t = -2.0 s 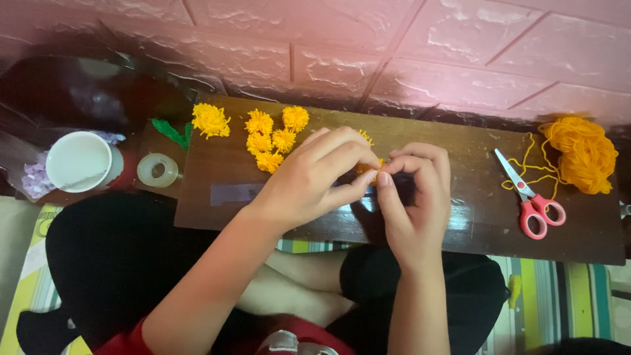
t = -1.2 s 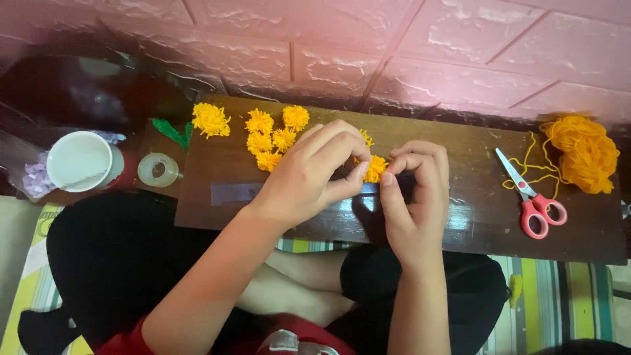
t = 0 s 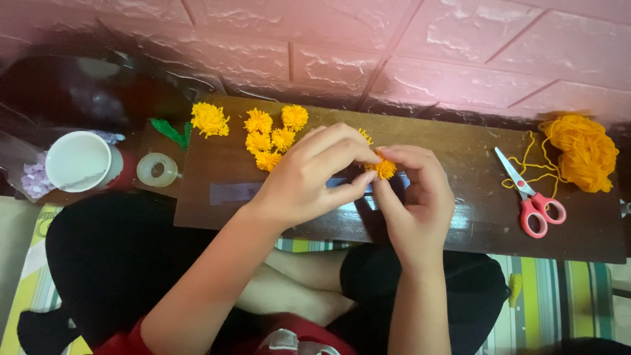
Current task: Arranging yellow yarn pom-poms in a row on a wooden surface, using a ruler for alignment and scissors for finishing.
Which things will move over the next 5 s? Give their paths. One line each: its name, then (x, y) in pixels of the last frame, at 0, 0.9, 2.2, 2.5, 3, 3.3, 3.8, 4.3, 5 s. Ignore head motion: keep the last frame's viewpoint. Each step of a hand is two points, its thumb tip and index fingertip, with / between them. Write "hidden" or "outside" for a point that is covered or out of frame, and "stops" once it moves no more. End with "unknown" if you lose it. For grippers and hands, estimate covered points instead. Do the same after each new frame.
yellow yarn pom-pom: (382, 168) (375, 170) (371, 167) (370, 166) (369, 163) (378, 161) (375, 162) (374, 161) (374, 167)
left hand: (371, 172)/(375, 163) (365, 163)/(368, 163) (370, 162)/(368, 165) (365, 159)/(362, 161) (359, 154)/(356, 154) (362, 169)/(364, 167) (366, 164)/(368, 164) (367, 166)/(372, 168) (367, 163)/(367, 162)
right hand: (377, 172)/(384, 156) (379, 170)/(389, 154) (380, 169)/(378, 167) (383, 169)/(381, 169) (378, 174)/(384, 169) (376, 171)/(387, 161) (378, 172)/(381, 168) (378, 169)/(380, 168) (387, 169)/(387, 167)

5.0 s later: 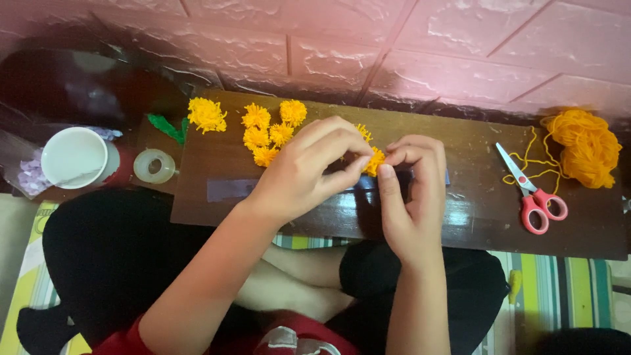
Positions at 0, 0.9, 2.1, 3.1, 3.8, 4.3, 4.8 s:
left hand: (366, 158)/(366, 156) (362, 157)/(360, 162) (356, 154)/(353, 156) (368, 162)/(370, 163) stops
right hand: (386, 164)/(387, 162) (380, 164)/(381, 164) (376, 171)/(376, 175) (386, 163)/(394, 159) (386, 164)/(390, 163) (375, 163)/(380, 163) (381, 162)/(381, 165)

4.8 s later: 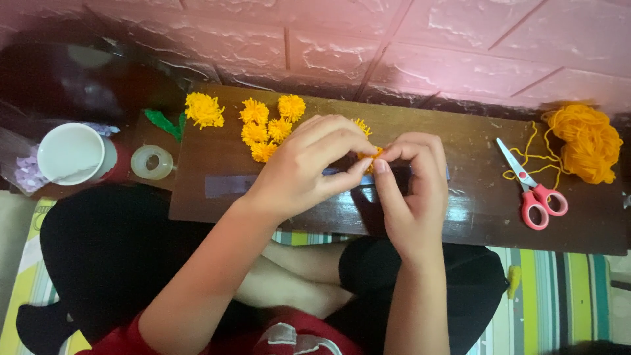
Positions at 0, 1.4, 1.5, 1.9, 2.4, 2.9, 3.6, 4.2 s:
yellow yarn pom-pom: (372, 159) (378, 149) (378, 149) (377, 150) (374, 147) (376, 149) (370, 149) (363, 145)
left hand: (367, 158)/(368, 156) (362, 158)/(361, 158) (360, 155)/(364, 149) (366, 157)/(372, 148) (364, 156)/(364, 154) (365, 159)/(359, 158) (360, 163)/(354, 153) (361, 158)/(375, 122)
right hand: (380, 159)/(381, 161) (383, 160)/(393, 150) (384, 160)/(395, 147) (388, 161)/(397, 148) (376, 159)/(383, 158) (377, 162)/(384, 161) (536, 208)/(544, 189) (531, 209)/(538, 212)

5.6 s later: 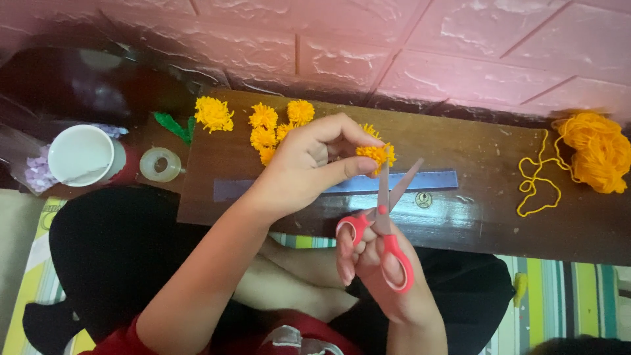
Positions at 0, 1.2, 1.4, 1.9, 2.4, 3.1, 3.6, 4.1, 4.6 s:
yellow yarn pom-pom: (377, 156) (384, 156) (380, 160) (389, 162) (385, 172) stops
pink-handled scissors: (383, 217) (506, 200) stops
left hand: (373, 166)/(378, 147) (368, 172)/(382, 144) (366, 169)/(378, 159) (375, 167)/(383, 150) (378, 181)/(387, 167) (370, 176)/(383, 169) (372, 178)/(384, 169) (382, 185)/(390, 170) (369, 177)/(387, 165)
right hand: (385, 254)/(346, 238) (522, 210)/(526, 199) (430, 181)/(439, 160) (392, 177)/(400, 172) (391, 185)/(394, 177) (387, 184)/(395, 175) (392, 182)/(398, 175) (398, 183)/(403, 181) (393, 184)/(401, 173)

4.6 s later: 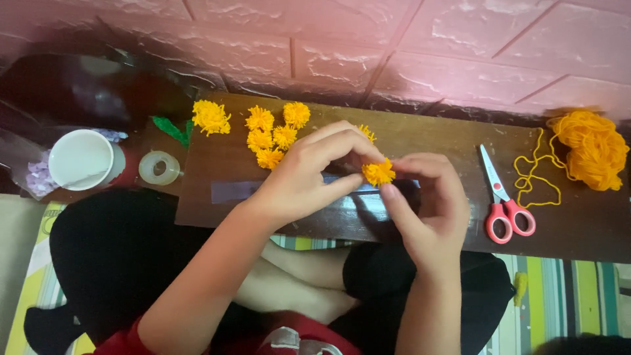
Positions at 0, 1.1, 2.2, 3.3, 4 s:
left hand: (363, 176)/(380, 164) (377, 182)/(376, 179) (376, 189)/(384, 158) (361, 169)/(372, 160) (367, 164)/(368, 164)
right hand: (386, 183)/(394, 172) (395, 180)/(409, 170) (385, 185)/(398, 168) (401, 173)/(405, 177) (390, 172)/(395, 176)

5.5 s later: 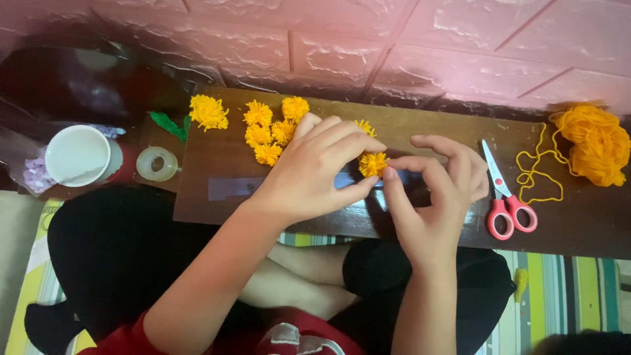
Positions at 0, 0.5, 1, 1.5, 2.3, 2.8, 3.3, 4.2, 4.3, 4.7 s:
yellow yarn pom-pom: (374, 164) (381, 169) (385, 164) (385, 170) (382, 168) (379, 167) (378, 173) (378, 175) (379, 175) (381, 170)
left hand: (378, 178)/(382, 151) (378, 174)/(373, 165) (372, 167)/(368, 163) (370, 173)/(362, 172) (387, 186)/(386, 160) (356, 171)/(380, 158) (354, 181)/(372, 163) (364, 180)/(362, 172) (361, 190)/(374, 157) (380, 181)/(385, 167)
right hand: (390, 167)/(392, 170) (405, 168)/(405, 166) (406, 167)/(406, 171) (401, 168)/(401, 172) (399, 171)/(400, 171) (408, 175)/(416, 173) (395, 180)/(401, 179) (383, 181)/(395, 176) (390, 179)/(396, 179) (417, 174)/(410, 170)

